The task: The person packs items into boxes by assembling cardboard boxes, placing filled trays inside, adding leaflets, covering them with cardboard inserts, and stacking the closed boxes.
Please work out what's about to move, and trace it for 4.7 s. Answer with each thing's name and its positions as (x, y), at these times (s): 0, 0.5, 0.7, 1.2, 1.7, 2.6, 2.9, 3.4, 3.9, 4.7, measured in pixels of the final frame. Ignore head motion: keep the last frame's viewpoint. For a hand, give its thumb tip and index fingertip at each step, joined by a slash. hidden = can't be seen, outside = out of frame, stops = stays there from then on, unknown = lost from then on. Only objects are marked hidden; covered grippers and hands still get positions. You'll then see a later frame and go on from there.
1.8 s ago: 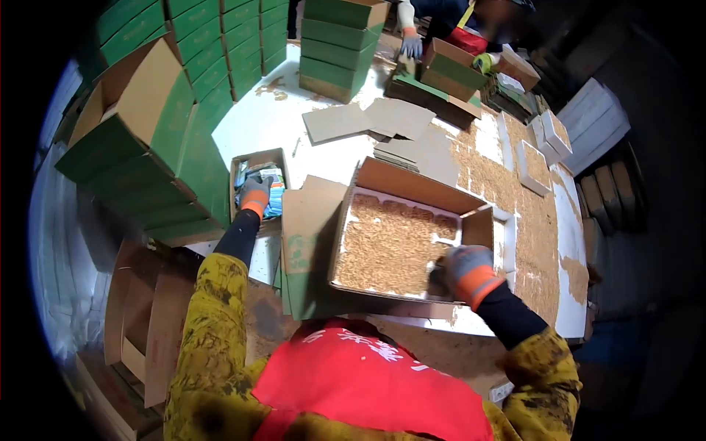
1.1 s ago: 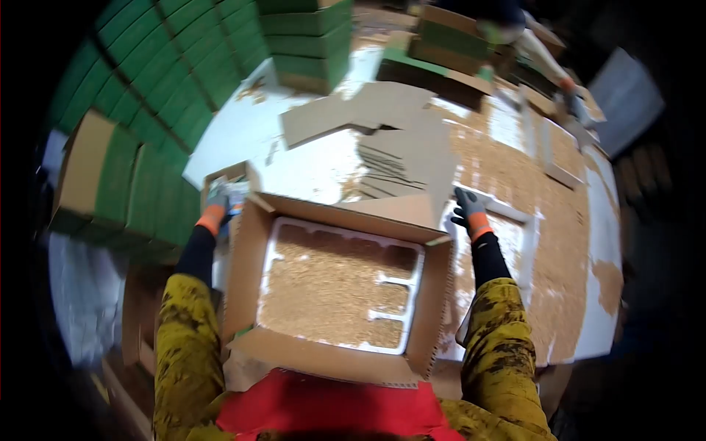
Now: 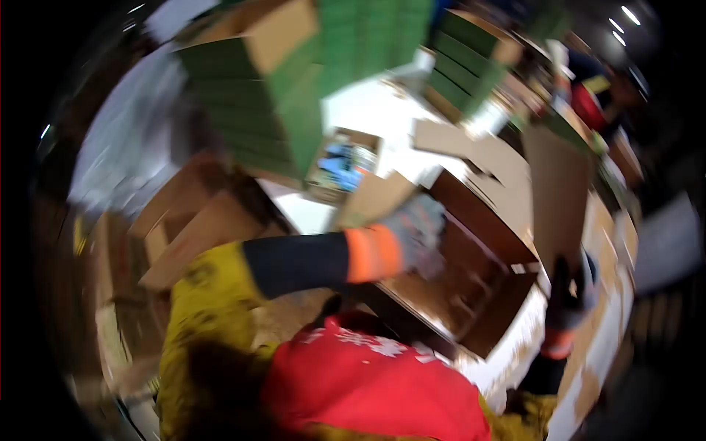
green cardboard box: (452, 270) (435, 251) (428, 251) (438, 260) (367, 20) (252, 24) stops
green cardboard box: (370, 201) (370, 201) (370, 201) (370, 201) (370, 201) (384, 227) (417, 239) (430, 269) (429, 286) (422, 254)
plain cardboard insert: (557, 204) (423, 247) (419, 255) (447, 258) hidden hidden hidden hidden hidden hidden
left hand: (426, 240)/(433, 229) (383, 211)/(397, 194) (391, 211)/(400, 204) (404, 245)/(394, 201) (189, 65)/(203, 58) (342, 188)/(334, 150) (364, 188)/(343, 156) (398, 189)/(409, 179) (403, 198)/(399, 191) (420, 198)/(427, 214)
right hand: (563, 264)/(575, 249) (434, 305)/(431, 284) (524, 302)/(537, 278) (470, 296)/(481, 278) (398, 55)/(392, 47) (484, 270)/(505, 270) (487, 301)/(501, 298) (522, 324)/(548, 314) (443, 300)/(476, 262) (433, 308)/(457, 278)

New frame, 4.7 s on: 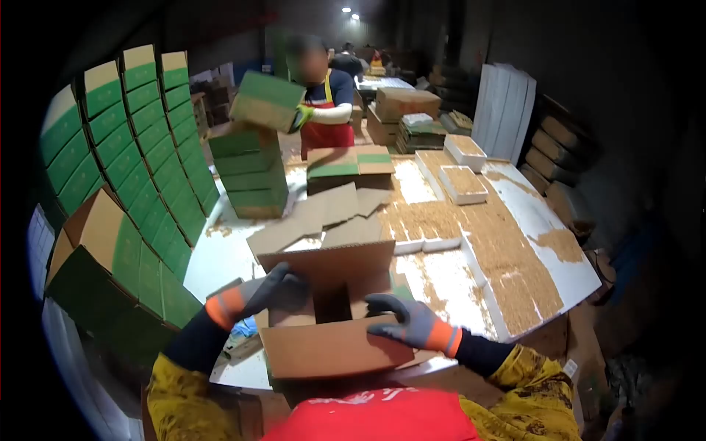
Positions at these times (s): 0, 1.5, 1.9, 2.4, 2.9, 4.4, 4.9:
green cardboard box: (333, 320) (364, 316) (349, 324) (344, 323) (333, 345) (354, 333) (354, 333)
white foam tray of husks: (527, 303) (527, 303) (512, 300) (474, 260) (332, 308) (351, 329) (351, 329)
plain cardboard insert: hidden hidden hidden (352, 236) (352, 236) (354, 237) (346, 214)
left hand: (295, 292)/(311, 296) (295, 315)/(297, 300) (299, 304)/(279, 281) (288, 304)/(291, 290) (285, 291)/(285, 280) (231, 305)/(231, 309) (222, 285)/(225, 280)
right hand: (371, 338)/(365, 309) (499, 311)/(516, 302) (521, 318)/(526, 316) (514, 297)/(515, 283) (383, 301)/(381, 270) (349, 248)/(349, 227) (379, 214)/(378, 210)

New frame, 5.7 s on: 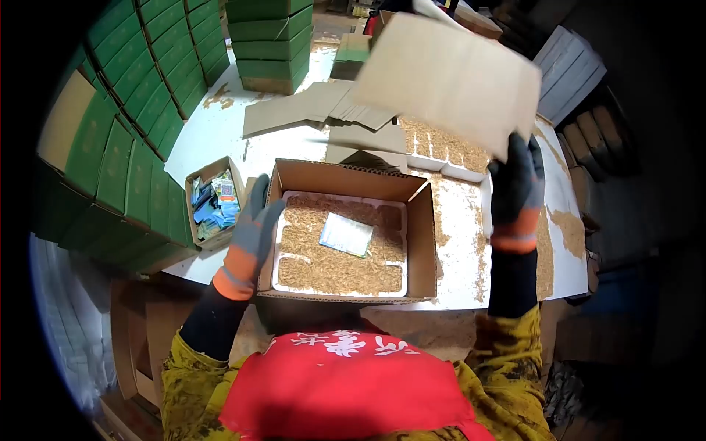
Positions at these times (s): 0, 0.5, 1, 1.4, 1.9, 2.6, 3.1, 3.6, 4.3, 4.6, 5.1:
green cardboard box: (347, 234) (344, 237) (345, 239) (345, 242) (126, 17) hidden hidden hidden hidden hidden hidden
green cardboard box: (292, 314) (292, 314) (292, 314) (292, 314) (292, 314) (292, 314) (334, 248) (362, 257) (276, 314) (238, 294) (318, 250)
plain cardboard insert: (450, 83) (338, 243) (341, 248) (355, 243) hidden hidden hidden hidden hidden hidden hidden
left hand: (280, 216)/(276, 189) (269, 218)/(276, 191) (305, 247)/(289, 217) (268, 252)/(249, 215) unknown
right hand: (513, 142)/(514, 130) (393, 280)/(397, 261) (390, 257)/(406, 224) (409, 240)/(401, 216) (142, 28)/(165, 4) (93, 149)/(107, 115) (408, 223)/(421, 221) (463, 221)/(486, 195) (359, 282)/(356, 262) (415, 332)/(430, 322) (356, 286)/(363, 237)

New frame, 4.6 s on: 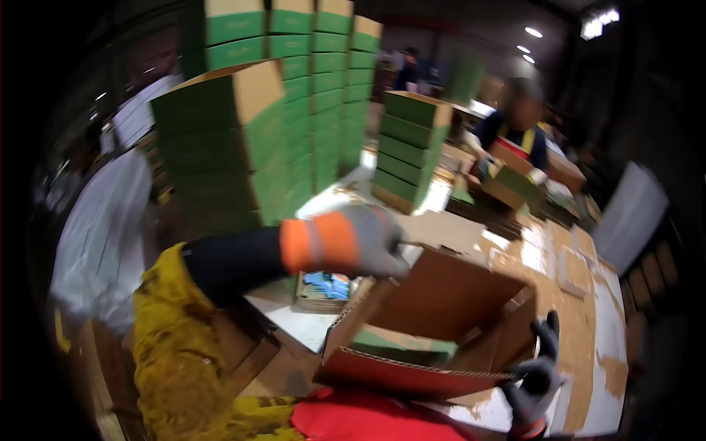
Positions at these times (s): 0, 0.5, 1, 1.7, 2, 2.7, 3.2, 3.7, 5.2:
green cardboard box: (430, 325) (433, 331) (425, 342) (424, 331) (373, 322) (372, 322) (441, 381) (473, 407) (476, 379)
white foam tray of husks: (577, 403) (577, 403) (577, 403) (577, 403) (582, 401) (532, 415) (538, 363) (500, 364) (442, 385)
left hand: (398, 271)/(378, 265) (422, 303)/(427, 300) (410, 306)/(388, 280) (398, 280)/(399, 266) (343, 263)/(344, 259) (349, 273)/(354, 271) (431, 328)/(432, 316) (436, 318)/(443, 312) (327, 288)/(318, 291)
right hand: (500, 377)/(511, 370) (455, 362)/(470, 332) (495, 348)/(498, 328) (458, 400)/(464, 382) (569, 414)/(571, 422) (540, 435)/(543, 435) (594, 397)/(601, 371) (570, 387)/(576, 347) (508, 305)/(512, 299)

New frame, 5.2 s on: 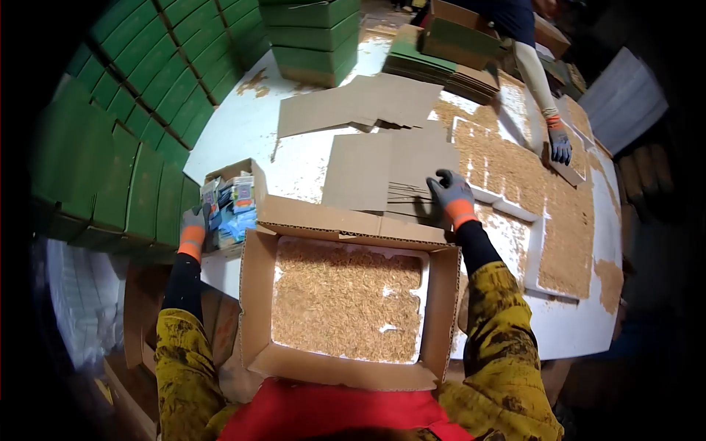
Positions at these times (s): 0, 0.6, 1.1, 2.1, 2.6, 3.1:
green cardboard box: (347, 303) (347, 303) (347, 303) (347, 303) (347, 303) (291, 236)
plain cardboard insert: (359, 172) (355, 174) (493, 133) (420, 292) (363, 249) (258, 244)
small printed leaflet: (210, 196) (338, 303) (324, 299) (324, 299) (324, 299) hidden
left hand: (208, 205)/(206, 209) (302, 331)/(308, 304) (193, 244)/(207, 227) (296, 173)/(293, 162) (223, 191)/(209, 175) (231, 238)/(214, 198)
right hand: (428, 183)/(439, 173) (374, 208)/(362, 177) (537, 226)/(550, 202) (445, 376)/(483, 354) (414, 346)/(464, 311) (309, 279)/(320, 247)

